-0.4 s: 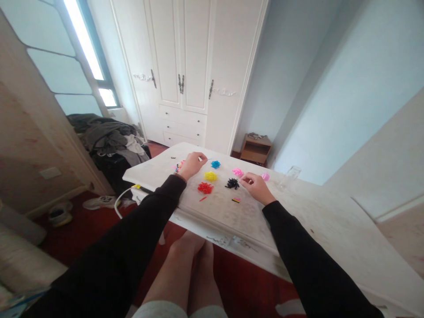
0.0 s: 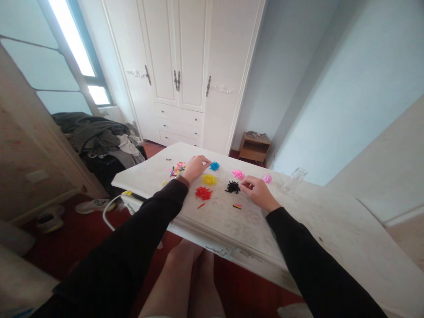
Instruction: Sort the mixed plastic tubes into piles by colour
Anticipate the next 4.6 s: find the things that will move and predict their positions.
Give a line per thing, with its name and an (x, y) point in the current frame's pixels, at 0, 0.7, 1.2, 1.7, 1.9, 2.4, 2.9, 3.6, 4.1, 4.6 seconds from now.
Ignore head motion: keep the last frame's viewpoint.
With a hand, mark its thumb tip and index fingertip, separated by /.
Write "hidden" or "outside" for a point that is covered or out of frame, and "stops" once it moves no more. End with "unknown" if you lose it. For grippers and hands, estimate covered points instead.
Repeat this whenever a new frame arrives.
yellow plastic tube: (237, 206) (237, 206) (237, 206) (237, 206) (237, 206) (237, 206) (237, 206) (237, 206) (237, 206) (229, 198)
pink plastic tube: (238, 205) (238, 203) (239, 189) (228, 179) (223, 176) (222, 178) (234, 172) (242, 174) hidden hidden
left hand: (210, 163)/(210, 164) (208, 166)/(209, 169) (210, 169)/(209, 172) (218, 177)/(218, 177) (221, 179)/(221, 177) (221, 178)/(220, 180) (211, 169)/(212, 172) stops
right hand: (239, 186)/(242, 191) (240, 203)/(240, 204) (238, 190)/(239, 192) (229, 181)/(230, 182) (224, 179)/(225, 181) (224, 181)/(225, 180) (235, 174)/(235, 176) (244, 175)/(245, 175) (238, 181)/(235, 182) (230, 195)/(230, 198)

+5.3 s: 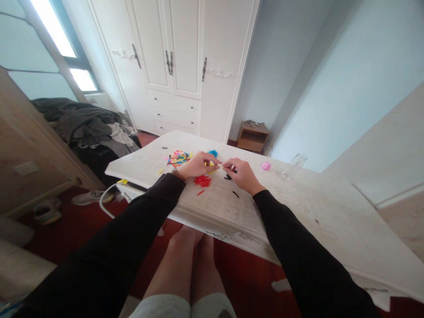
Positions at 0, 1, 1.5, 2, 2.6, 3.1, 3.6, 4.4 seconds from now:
black plastic tube: (236, 194) (236, 194) (236, 194) (236, 194) (236, 194) (236, 194) (233, 195) (220, 166)
yellow plastic tube: (221, 164) (221, 166) (223, 161) (223, 161) (212, 162) hidden hidden hidden
left hand: (221, 168)/(220, 168) (221, 167)/(217, 168) (213, 161)/(214, 163) (216, 159)/(216, 161) (212, 160)/(211, 163) (207, 159)/(207, 162) (208, 160)/(208, 164) (221, 169)/(220, 168)
right hand: (225, 169)/(222, 169) (224, 169)/(223, 169) (233, 162)/(233, 167) (231, 162)/(231, 166) (237, 161)/(236, 164) (233, 174)/(239, 178) (236, 195)/(236, 196) (226, 170)/(225, 171)

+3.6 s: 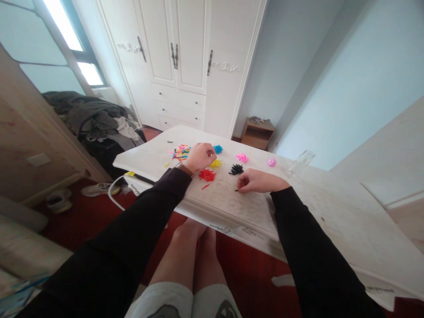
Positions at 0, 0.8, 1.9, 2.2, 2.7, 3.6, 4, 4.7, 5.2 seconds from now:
black plastic tube: (237, 190) (225, 161) (229, 153) (238, 162) hidden hidden hidden hidden hidden
left hand: (213, 155)/(213, 159) (226, 163)/(225, 163) (219, 152)/(218, 155) (217, 152)/(216, 155) (216, 152)/(215, 155) (168, 149)/(170, 147) (171, 151)/(171, 151) (174, 151)/(176, 151) (172, 150)/(173, 152)
right hand: (240, 190)/(240, 191) (231, 165)/(231, 166) (240, 157)/(239, 159) (244, 163)/(242, 164) (245, 160)/(245, 165) (245, 164)/(240, 164) (245, 165)/(240, 164) (243, 166)/(238, 167) (243, 167)/(238, 168)

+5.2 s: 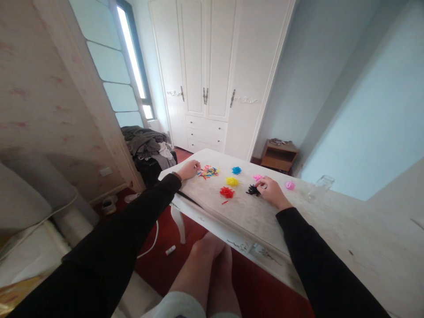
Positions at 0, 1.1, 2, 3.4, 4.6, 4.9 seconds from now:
yellow plastic tube: hidden hidden (196, 180) (228, 185) stops
left hand: (199, 169)/(200, 171) (198, 171)/(197, 172) (195, 181)/(194, 182) (226, 186)/(228, 187) (221, 182)/(221, 185) (223, 182)/(223, 185)
right hand: (260, 188)/(255, 188) (258, 188)/(254, 190) (259, 187)/(256, 189) (231, 187)/(230, 188) (244, 178)/(243, 182) (241, 180)/(240, 183)

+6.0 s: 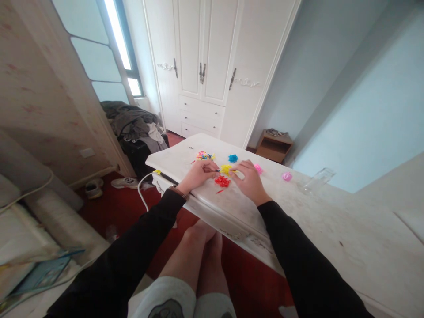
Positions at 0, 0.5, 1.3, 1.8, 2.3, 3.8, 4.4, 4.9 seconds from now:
black plastic tube: (217, 171) (219, 173) (216, 170) (216, 168) (219, 172) (221, 168) (228, 163) (228, 166)
left hand: (223, 176)/(217, 172) (223, 179)/(218, 174) (218, 173)/(216, 174) (220, 171)/(219, 172) (222, 176)/(220, 170) (219, 170)/(218, 172) (217, 168)/(215, 171) (220, 170)/(218, 168)
right hand: (233, 171)/(231, 173) (223, 175)/(223, 179) (241, 164)/(240, 168) (237, 165)/(235, 167) (228, 166)/(224, 169) (226, 168)/(224, 171) (241, 160)/(239, 164) (230, 166)/(228, 169)

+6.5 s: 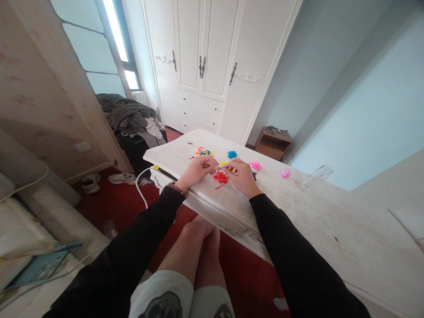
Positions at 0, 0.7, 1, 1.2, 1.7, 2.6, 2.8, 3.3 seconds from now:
blue plastic tube: (220, 167) (222, 166) (224, 161) (217, 159) (229, 151) hidden hidden hidden
left hand: (221, 169)/(217, 168) (219, 167)/(214, 168) (217, 164)/(213, 165) (217, 162)/(213, 164) (229, 150)/(230, 153) (239, 161)/(239, 157) (240, 161)/(238, 160) (238, 158)/(233, 161)
right hand: (224, 168)/(222, 171) (230, 165)/(230, 168) (237, 160)/(236, 163) (240, 157)/(237, 160) (249, 156)/(246, 158) (236, 160)/(234, 161) (239, 158)/(238, 159) (242, 157)/(240, 161)

